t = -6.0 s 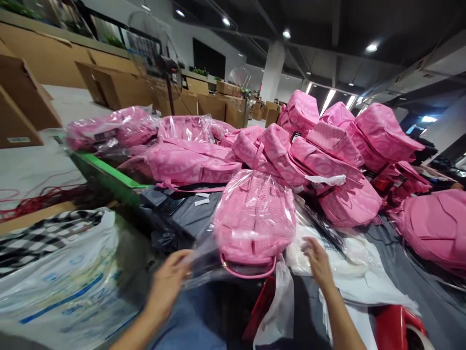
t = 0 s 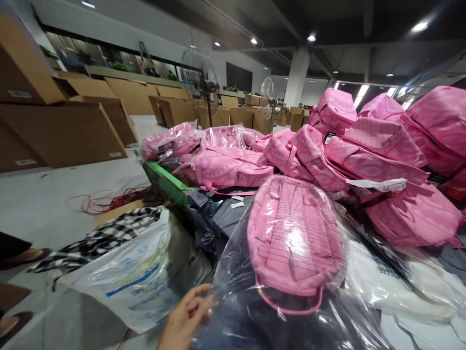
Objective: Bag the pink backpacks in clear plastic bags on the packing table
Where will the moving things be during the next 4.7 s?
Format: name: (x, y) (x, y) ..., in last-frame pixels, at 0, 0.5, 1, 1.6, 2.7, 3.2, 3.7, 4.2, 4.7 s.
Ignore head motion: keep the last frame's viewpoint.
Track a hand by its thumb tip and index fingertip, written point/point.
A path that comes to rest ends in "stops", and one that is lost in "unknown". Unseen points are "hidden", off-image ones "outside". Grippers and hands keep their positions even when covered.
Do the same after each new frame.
pink backpack: (295, 238) (295, 238) (295, 238) (298, 235) (297, 237) (289, 232) (288, 231) (292, 232) (289, 230)
clear plastic bag: (291, 267) (280, 259) (288, 255) (290, 254) (288, 252) (288, 243) (286, 242) (287, 248) (284, 246)

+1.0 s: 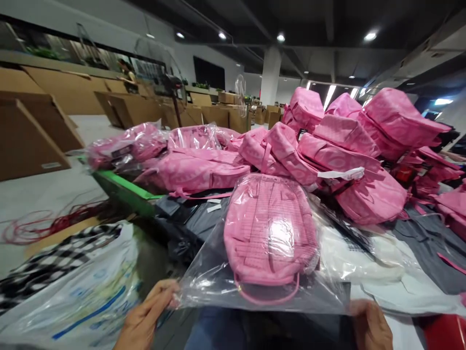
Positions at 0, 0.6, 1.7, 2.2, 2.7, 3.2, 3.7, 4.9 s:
clear plastic bag: (266, 251) (268, 250) (265, 248) (263, 239) (263, 238) (263, 244) (261, 243) (267, 245)
left hand: (173, 292)/(172, 309) (269, 295)/(264, 276) (268, 272)/(259, 277) (273, 272)/(261, 279) (266, 272)/(256, 279) (266, 272)/(262, 274) (266, 275)/(260, 276) (230, 261)/(231, 264)

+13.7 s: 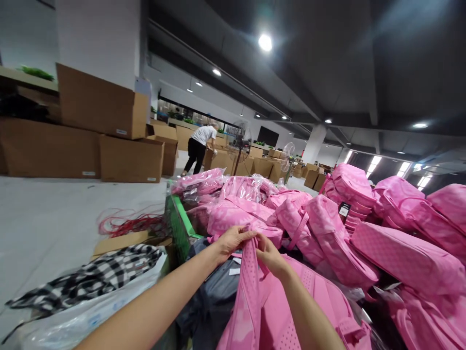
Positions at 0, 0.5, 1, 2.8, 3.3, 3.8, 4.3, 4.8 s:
pink backpack: (291, 311) (292, 336) (300, 336) outside outside (294, 335) (295, 322) outside
left hand: (259, 231)/(254, 237) (286, 236)/(282, 242) (296, 269)/(296, 257) (357, 316)/(357, 300) unknown
right hand: (251, 246)/(249, 237) outside (373, 332)/(369, 339) (393, 316)/(403, 336) (374, 287)/(373, 293) (314, 286)/(321, 274) (320, 303)/(323, 290) (321, 338)/(315, 317)

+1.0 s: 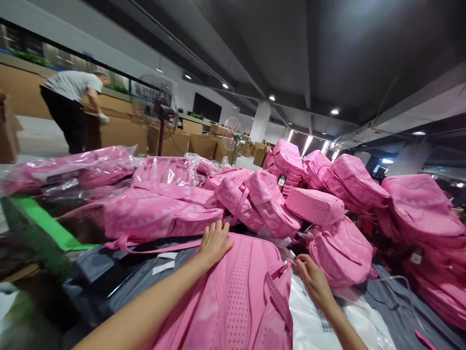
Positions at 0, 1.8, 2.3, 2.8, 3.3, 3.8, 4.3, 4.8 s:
pink backpack: (237, 297) (230, 334) outside (233, 298) (234, 287) outside (233, 317) (237, 304)
left hand: (233, 242)/(233, 232) (277, 262)/(278, 250) unknown
right hand: (290, 267)/(290, 271) (298, 252)/(305, 261) (289, 236)/(291, 240) (251, 251)/(259, 239) (257, 262)/(260, 251) (258, 288)/(254, 274) (251, 263)/(257, 256) (268, 263)/(268, 251)

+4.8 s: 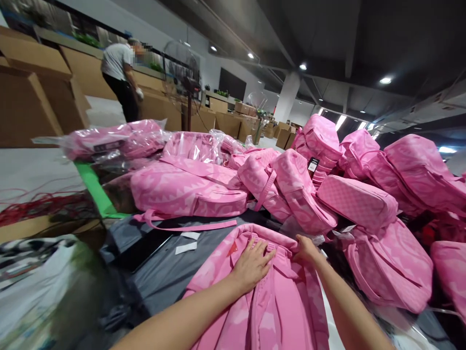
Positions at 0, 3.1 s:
pink backpack: (258, 297) (235, 298)
left hand: (270, 261)/(275, 250) (252, 307)/(265, 290)
right hand: (293, 257)/(293, 244) (261, 308)/(268, 289)

